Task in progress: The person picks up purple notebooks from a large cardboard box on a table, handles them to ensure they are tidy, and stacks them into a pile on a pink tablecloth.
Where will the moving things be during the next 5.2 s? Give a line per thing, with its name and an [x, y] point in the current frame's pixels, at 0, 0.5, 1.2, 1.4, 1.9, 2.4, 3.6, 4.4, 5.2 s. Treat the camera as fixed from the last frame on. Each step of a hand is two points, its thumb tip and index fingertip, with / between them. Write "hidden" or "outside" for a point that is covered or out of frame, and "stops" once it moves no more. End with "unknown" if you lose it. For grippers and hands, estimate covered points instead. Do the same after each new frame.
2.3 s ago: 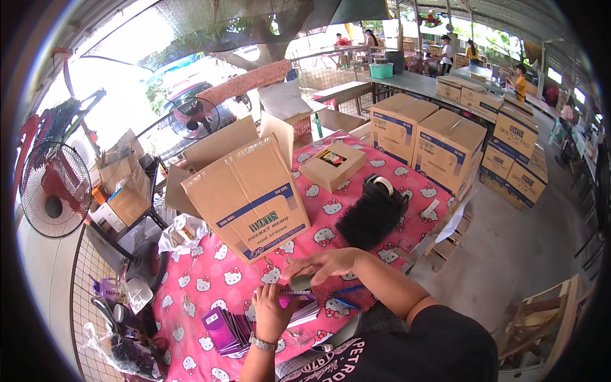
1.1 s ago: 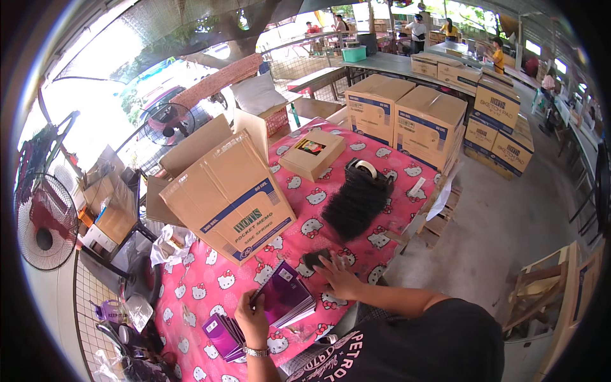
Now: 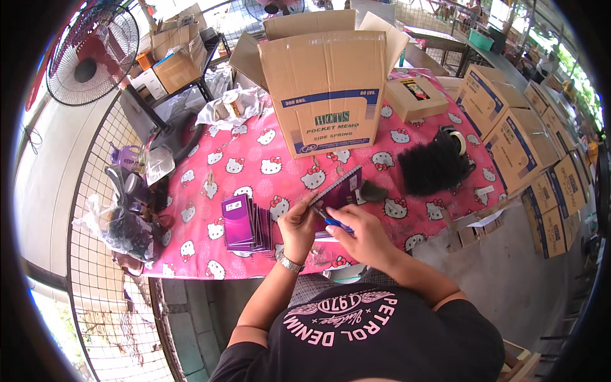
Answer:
dark green stone: [373, 192] [373, 192] [373, 192] [373, 192] [373, 192] hidden [360, 182] [362, 188] [342, 179]
blue-handled pliers: [335, 223] [374, 227] [380, 235] stops
purple notebook: [336, 194] [238, 218] [236, 213] [237, 219] stops
purple notebook: hidden [329, 212] [329, 212] [329, 212] [342, 209] [348, 211] [342, 208] [336, 209] [324, 211]
left hand: [314, 208]/[315, 192] [226, 204]/[230, 198] [235, 215]/[231, 201] [288, 214]/[283, 198] [327, 210]/[335, 198] [339, 207]/[337, 198] [335, 206]/[333, 196] [336, 207]/[328, 190] [313, 201]/[309, 189]
right hand: [331, 227]/[329, 211] [374, 228]/[376, 211] [405, 168]/[404, 164] [396, 163]/[390, 160] [362, 208]/[358, 196] [366, 205]/[362, 197] [351, 182]/[357, 174] [369, 187]/[343, 179] [347, 174]/[321, 173]

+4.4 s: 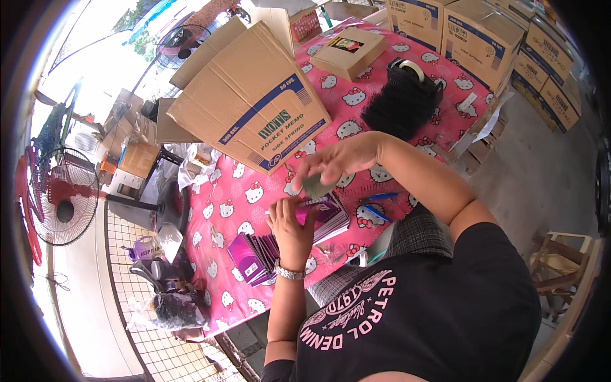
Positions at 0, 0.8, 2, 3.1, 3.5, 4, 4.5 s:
dark green stone: [316, 185] [289, 190] [355, 163] stops
blue-handled pliers: [376, 204] [376, 204] [297, 234] [386, 207] stops
purple notebook: [316, 209] [307, 216] [304, 195] [246, 254] stops
black spiral coil: hidden hidden hidden [363, 133] [339, 173] [345, 167] [348, 172]
left hand: [316, 207]/[299, 197] [293, 213]/[283, 205] [283, 222]/[280, 213] [314, 230]/[307, 220] [324, 235]/[325, 221] [323, 235]/[324, 220] [319, 231]/[317, 220]
right hand: [319, 183]/[296, 186] [291, 183]/[274, 193] [308, 237]/[292, 218] [364, 139]/[365, 135] [346, 182]/[335, 172] [351, 173]/[347, 164] [350, 176]/[345, 168]

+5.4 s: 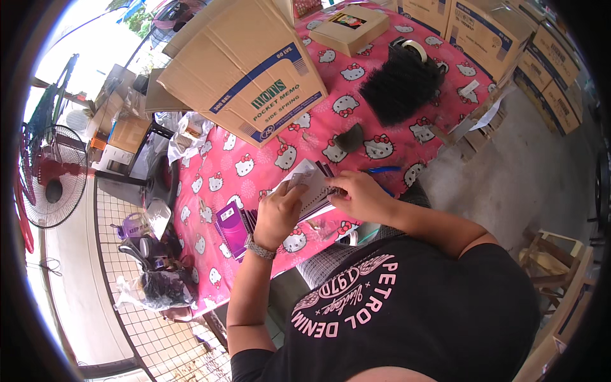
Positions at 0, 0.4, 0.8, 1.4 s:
purple notebook: [304, 188] [298, 181] [310, 183] [319, 188]
black spiral coil: [334, 194] [352, 207] [335, 192] [310, 172]
left hand: [297, 200]/[305, 185] [297, 195]/[297, 168] [299, 190]/[295, 180] [307, 187]/[302, 182]
right hand: [331, 198]/[326, 181] [326, 181]/[316, 163] [321, 190]/[318, 164] [324, 171]/[311, 166]

